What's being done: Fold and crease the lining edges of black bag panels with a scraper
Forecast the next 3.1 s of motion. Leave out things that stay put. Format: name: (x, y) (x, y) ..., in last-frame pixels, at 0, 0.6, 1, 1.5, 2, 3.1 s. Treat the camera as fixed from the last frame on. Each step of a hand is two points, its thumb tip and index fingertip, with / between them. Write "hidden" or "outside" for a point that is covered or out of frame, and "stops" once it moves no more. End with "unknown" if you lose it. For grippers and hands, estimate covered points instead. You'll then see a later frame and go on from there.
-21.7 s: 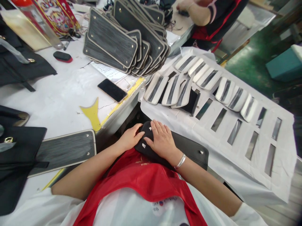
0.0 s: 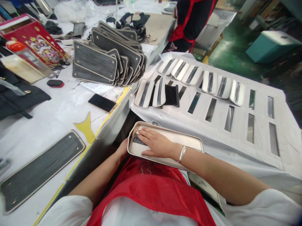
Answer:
left hand: (136, 135)/(137, 135) (131, 135)/(127, 143) (130, 135)/(128, 143) (132, 137)/(128, 145) (133, 138)/(126, 144) (134, 135)/(132, 140)

